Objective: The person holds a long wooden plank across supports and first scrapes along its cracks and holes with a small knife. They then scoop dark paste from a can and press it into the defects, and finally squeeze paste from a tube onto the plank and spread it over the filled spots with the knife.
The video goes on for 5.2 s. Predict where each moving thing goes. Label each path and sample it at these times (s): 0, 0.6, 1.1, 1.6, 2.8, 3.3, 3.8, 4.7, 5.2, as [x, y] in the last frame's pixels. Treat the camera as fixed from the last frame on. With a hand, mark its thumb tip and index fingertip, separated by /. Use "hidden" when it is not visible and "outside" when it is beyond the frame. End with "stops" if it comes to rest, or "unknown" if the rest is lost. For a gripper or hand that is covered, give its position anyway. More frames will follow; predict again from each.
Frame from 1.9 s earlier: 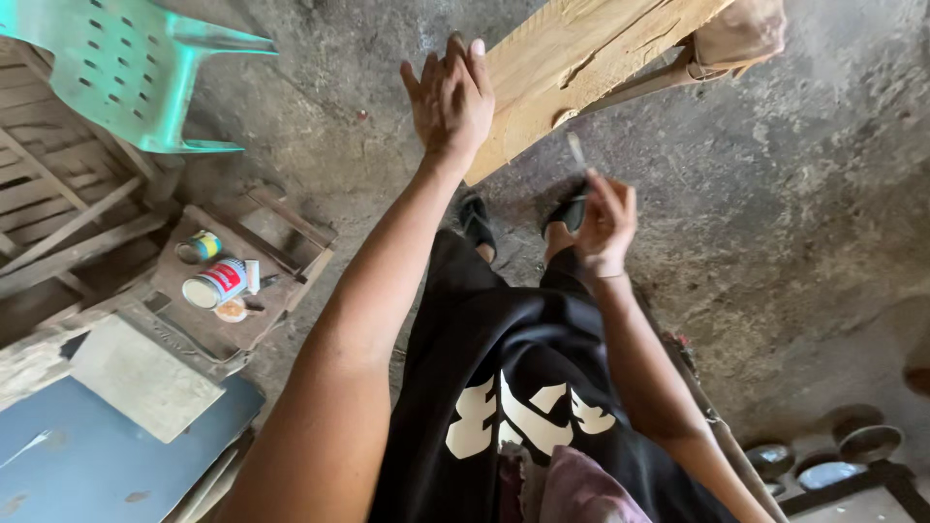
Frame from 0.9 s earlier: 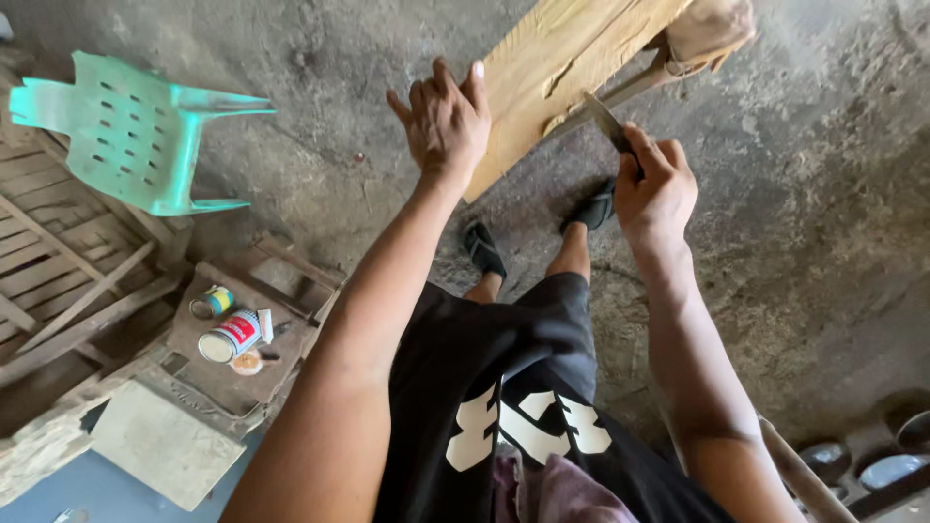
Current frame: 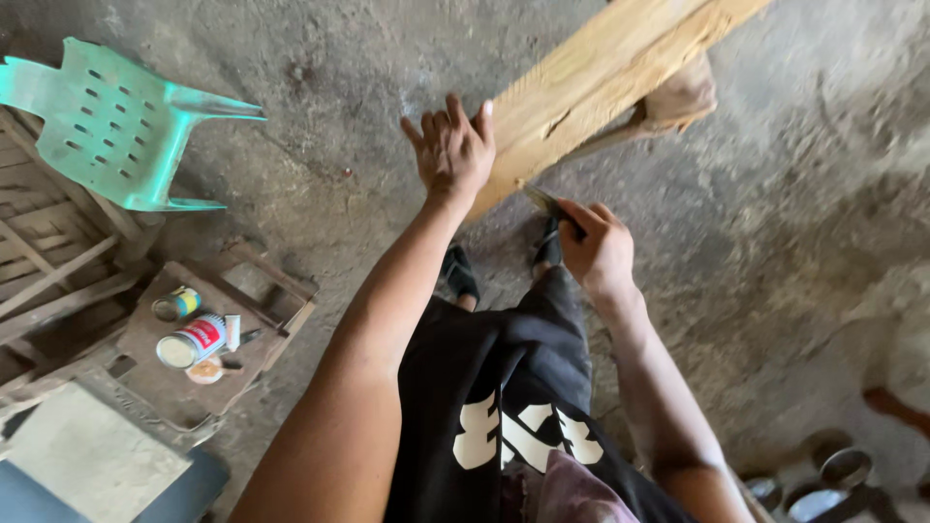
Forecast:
small knife with black handle: [555, 211] [638, 86] [627, 62] [630, 54] [611, 93] [629, 58] [657, 16] [619, 95] [643, 122]
left hand: [487, 107]/[451, 98] [487, 102]/[445, 95] [487, 102]/[442, 93] [487, 104]/[442, 95] [486, 104]/[443, 96] [486, 104]/[441, 98] [486, 106]/[443, 100] [484, 83]/[460, 115] [471, 120]/[453, 152]
right hand: [572, 221]/[566, 197] [660, 100]/[654, 84] [651, 78]/[636, 57] [656, 70]/[637, 51] [621, 98]/[602, 86] [657, 60]/[631, 55] [677, 17]/[650, 16] [639, 113]/[624, 88] [656, 138]/[652, 119]

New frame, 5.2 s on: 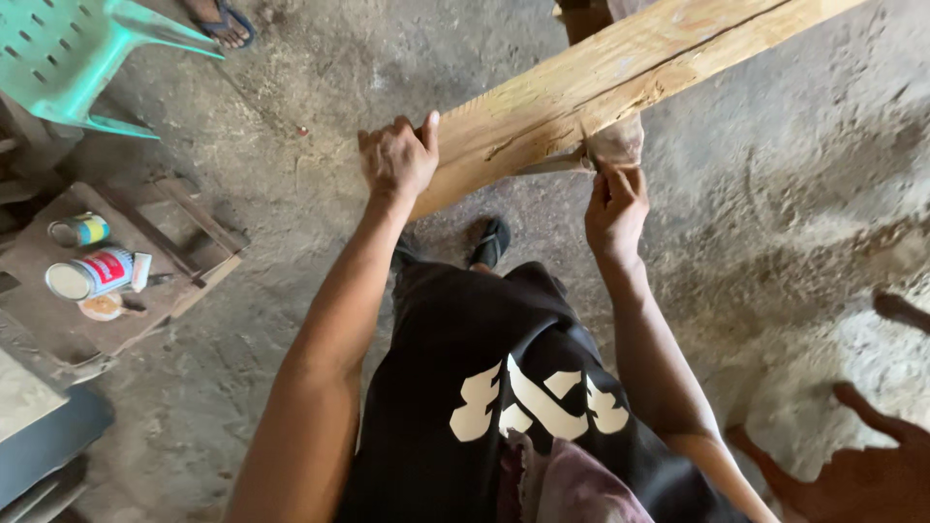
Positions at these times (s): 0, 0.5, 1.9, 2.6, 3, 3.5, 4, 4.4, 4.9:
small knife with black handle: [594, 160] [561, 156] [691, 94] [688, 66] [745, 42] [696, 131] outside [684, 7] [666, 11]
left hand: [434, 114]/[411, 140] [352, 150]/[296, 131] [409, 220]/[347, 149] [396, 222]/[330, 155] [393, 221]/[331, 158] [401, 214]/[339, 153] [405, 212]/[335, 171] [469, 210]/[411, 193] [489, 226]/[446, 214]
right hand: [603, 178]/[603, 159] [595, 138]/[580, 126] [698, 120]/[696, 100] [705, 68]/[694, 73] [747, 68]/[737, 39] [713, 140]/[708, 127] outside outside/[670, 12] outside/[669, 4]

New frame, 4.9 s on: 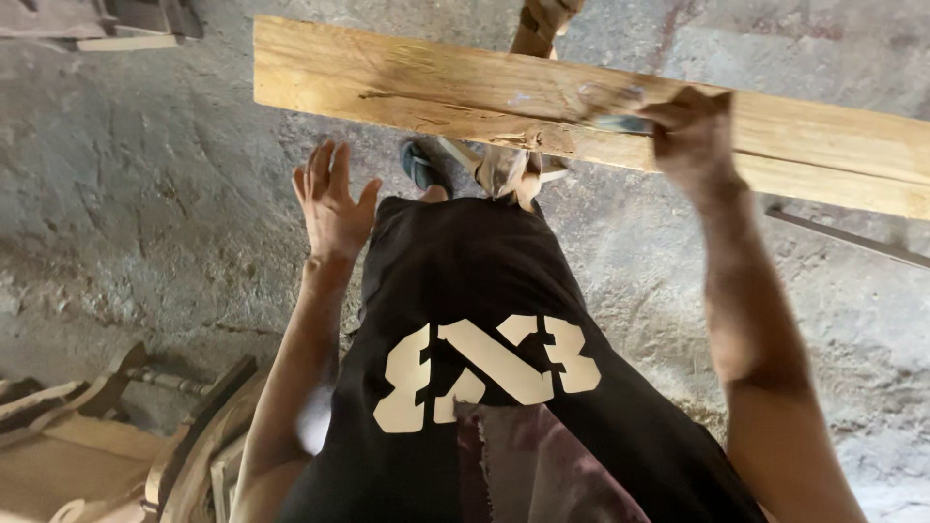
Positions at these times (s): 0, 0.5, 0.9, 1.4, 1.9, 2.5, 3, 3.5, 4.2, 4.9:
small knife with black handle: [636, 125] [615, 120] [631, 96] [589, 154] [533, 144] [582, 135] [489, 138] [520, 146] [529, 118] [528, 118]
left hand: [377, 183]/[342, 144] [375, 181]/[341, 143] [367, 179]/[329, 141] [385, 133]/[336, 34] [394, 149]/[380, 38] [399, 148]/[385, 40] [401, 145]/[388, 38] [408, 148]/[395, 37] [418, 139]/[393, 33] [412, 141]/[388, 37]
right hand: [653, 106]/[642, 122] [634, 97]/[624, 111] [650, 111]/[646, 94] [598, 179]/[599, 164] [543, 170]/[540, 147] [592, 161]/[575, 131] [498, 166]/[491, 143] [531, 158]/[524, 148] [556, 143]/[528, 126] [552, 144]/[521, 122]

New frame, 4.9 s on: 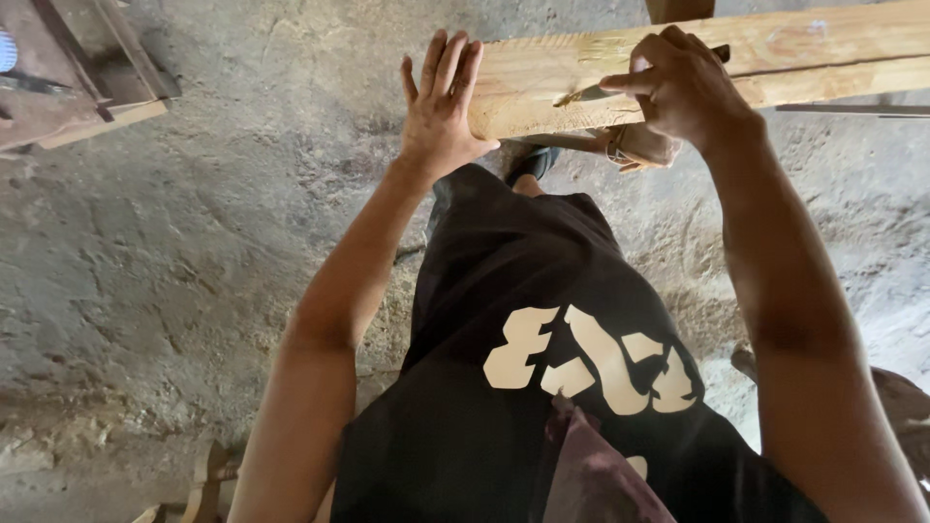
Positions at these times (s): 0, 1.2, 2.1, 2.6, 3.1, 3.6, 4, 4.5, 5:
small knife with black handle: [618, 87] [518, 136] [494, 158] [504, 131] [489, 146] [508, 161] [511, 166] [502, 165] [581, 147]
left hand: [493, 142]/[477, 45] [441, 157]/[429, 44] [453, 159]/[460, 56] [454, 159]/[464, 57] [458, 161]/[468, 57] [460, 162]/[471, 61] [460, 166]/[470, 65] [463, 168]/[473, 63] [463, 167]/[463, 46]
right hand: [645, 105]/[613, 93] [535, 160]/[520, 138] [509, 180]/[502, 155] [511, 157]/[503, 131] [509, 162]/[497, 142] [514, 168]/[505, 159] [521, 173]/[524, 175] [478, 204]/[493, 202] [562, 170]/[585, 148]

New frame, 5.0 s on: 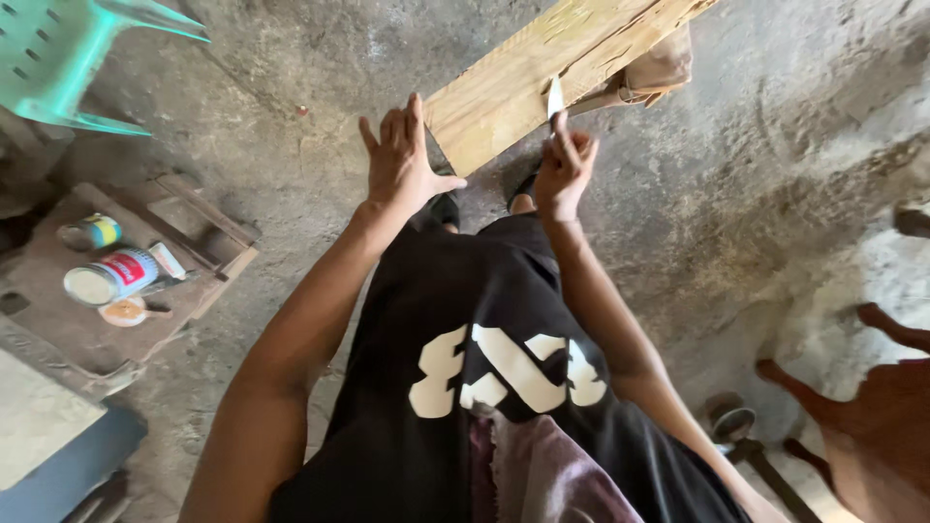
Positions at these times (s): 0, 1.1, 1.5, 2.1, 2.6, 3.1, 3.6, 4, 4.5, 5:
small knife with black handle: [557, 113] [598, 148] [573, 147] [680, 128] [772, 64] [774, 26] [757, 22] [754, 33] [756, 30] [769, 16]
left hand: [465, 186]/[411, 93] [468, 183]/[419, 94] [469, 184]/[421, 93] [468, 181]/[412, 92] [593, 111]/[592, 60] [603, 126]/[590, 69] [605, 125]/[580, 77] [598, 121]/[581, 75] [599, 130]/[576, 79] [589, 93]/[578, 72]
right hand: [552, 142]/[559, 114] [610, 166]/[609, 147] [576, 162]/[571, 144] [688, 142]/[689, 128] [783, 77]/[783, 65] [788, 34]/[781, 30] [771, 32]/[766, 19] [768, 43]/[764, 27] [772, 40]/[767, 28] [786, 27]/[781, 13]

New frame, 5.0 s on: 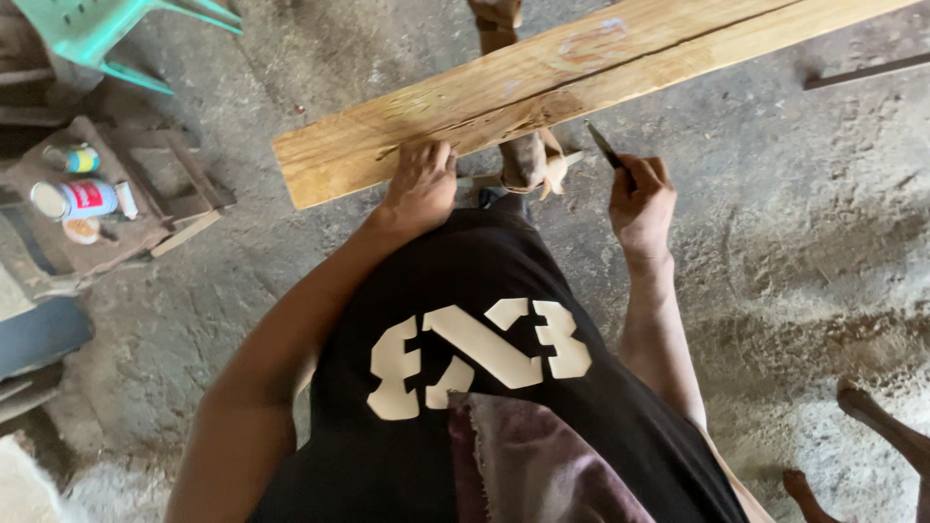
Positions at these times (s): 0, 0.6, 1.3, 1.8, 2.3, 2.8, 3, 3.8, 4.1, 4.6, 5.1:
small knife with black handle: [610, 155] [593, 165] [583, 153] [594, 138] [603, 125] [555, 132] [595, 106] [618, 86] [598, 105] [612, 114] [548, 117]
left hand: [453, 174]/[451, 153] [449, 183]/[451, 150] [447, 184]/[444, 156] [451, 189]/[449, 155] [454, 189]/[449, 164] [453, 190]/[446, 170] [455, 192]/[448, 173] [451, 187]/[450, 159] [453, 184]/[451, 161] [450, 195]/[446, 169] [387, 178]/[381, 177]
right hand: [624, 169]/[619, 156] [612, 179]/[599, 166] [597, 163]/[585, 150] [614, 146]/[585, 122] [610, 145]/[595, 130] [594, 130]/[583, 130] [615, 129]/[603, 119] [632, 74]/[613, 85] [616, 116]/[595, 109] [619, 130]/[603, 123] [551, 129]/[533, 115]

